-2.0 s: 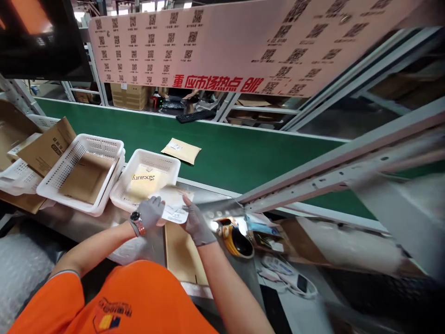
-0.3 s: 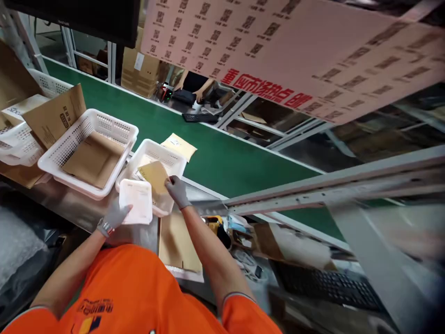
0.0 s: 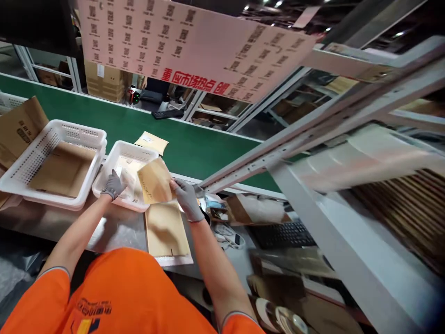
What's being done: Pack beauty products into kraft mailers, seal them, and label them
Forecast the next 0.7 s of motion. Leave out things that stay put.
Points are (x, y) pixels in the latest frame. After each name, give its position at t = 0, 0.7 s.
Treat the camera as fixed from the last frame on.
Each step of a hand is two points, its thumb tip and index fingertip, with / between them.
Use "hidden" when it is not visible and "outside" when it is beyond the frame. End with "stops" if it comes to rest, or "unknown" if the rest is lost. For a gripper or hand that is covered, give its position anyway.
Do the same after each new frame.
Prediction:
small kraft envelope with printed logo: (155, 181) (175, 212)
white plastic-wrapped product packet: (121, 196) (138, 179)
right hand: (170, 181)/(166, 184) (186, 213)/(185, 217)

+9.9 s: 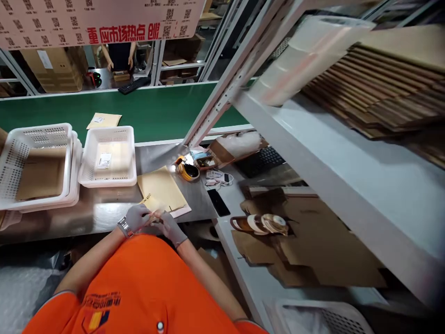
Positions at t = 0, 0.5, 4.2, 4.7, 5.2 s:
kraft padded mailer: (162, 189) (162, 189) (164, 192) (164, 192) (155, 196)
left hand: (150, 214)/(151, 219) (135, 210)/(140, 211) (169, 213)/(167, 212) (169, 208)/(168, 208) (171, 213)/(169, 212)

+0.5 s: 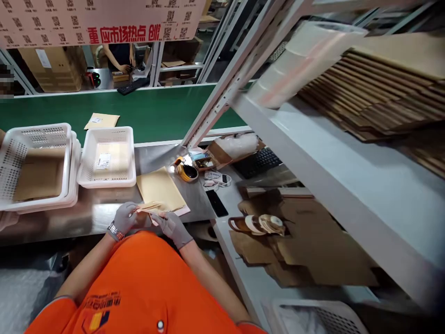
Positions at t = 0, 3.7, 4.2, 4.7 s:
kraft padded mailer: (161, 189) (161, 192) (160, 192) (150, 196)
left hand: (135, 211)/(140, 212) (168, 214)/(167, 213) (169, 209)/(167, 209) (170, 214)/(168, 213)

